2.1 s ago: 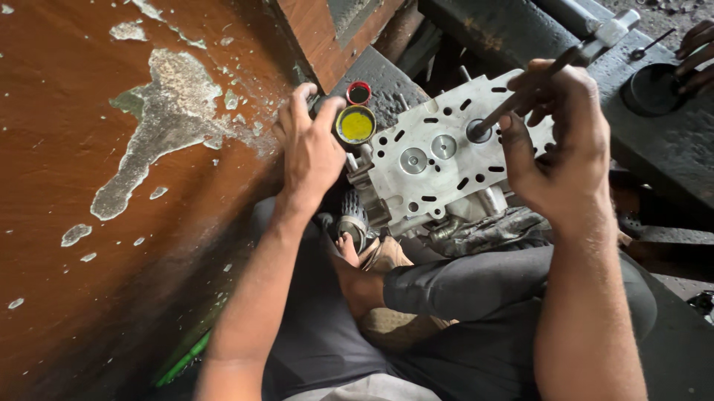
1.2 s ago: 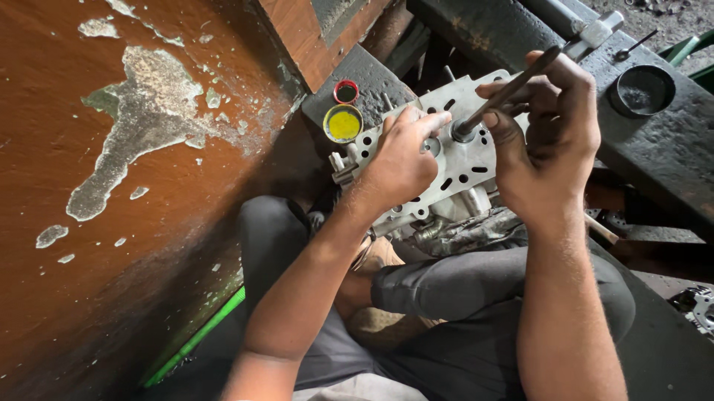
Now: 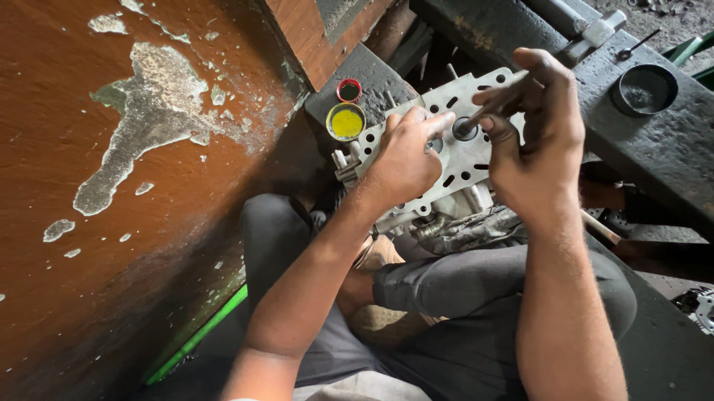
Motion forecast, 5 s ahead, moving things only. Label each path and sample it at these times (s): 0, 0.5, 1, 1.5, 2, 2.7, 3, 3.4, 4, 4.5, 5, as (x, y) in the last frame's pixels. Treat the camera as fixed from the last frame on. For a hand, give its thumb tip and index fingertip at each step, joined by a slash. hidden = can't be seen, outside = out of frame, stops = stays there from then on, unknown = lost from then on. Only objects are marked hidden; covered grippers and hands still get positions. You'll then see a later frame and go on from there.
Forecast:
dark valve lapping stick with valve on its tip: (509, 95) (514, 85) (501, 91) (505, 86) (508, 89) (508, 82) (493, 82) (493, 88) (496, 84) (489, 89) (506, 62)
left hand: (424, 155)/(451, 117) (424, 154)/(455, 111) (430, 293)/(434, 275) (428, 246)/(422, 239) (428, 240)/(416, 238) (423, 242)/(410, 244) (428, 251)/(405, 226) (421, 253)/(411, 237) (500, 103)/(486, 19) (543, 76)/outside (354, 176)/(341, 117)
right hand: (480, 111)/(519, 64) (485, 102)/(529, 65) (471, 112)/(522, 51) (471, 109)/(533, 63) (472, 102)/(514, 69) (471, 107)/(504, 69) (467, 74)/(510, 28) outside/(524, 63) outside (558, 23)/(526, 16) (559, 13)/(522, 38)

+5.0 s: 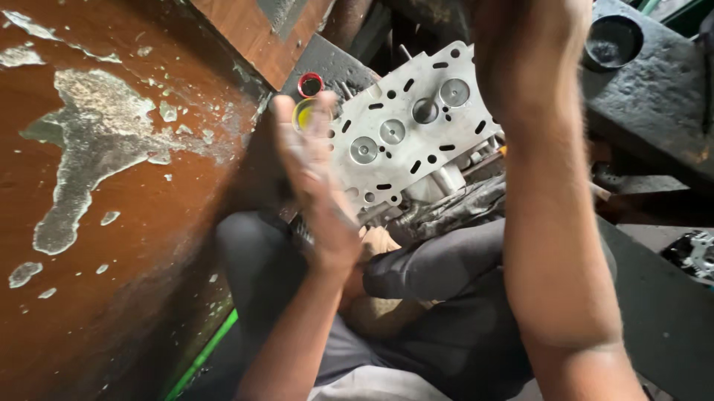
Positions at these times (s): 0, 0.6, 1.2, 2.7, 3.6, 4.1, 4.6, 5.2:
dark valve lapping stick with valve on its tip: (463, 61) (442, 81) (442, 67) (449, 60) (463, 86) (477, 81) (450, 90) (462, 65)
left hand: (325, 187)/(310, 129) (334, 134)/(336, 87) (485, 35)/outside unknown
right hand: (505, 11)/(475, 37) outside/(465, 59) (454, 23)/(440, 79) (479, 13)/(459, 60) (475, 24)/(460, 42) (471, 34)/(458, 35) (470, 57)/(463, 40) (424, 104)/(445, 70)

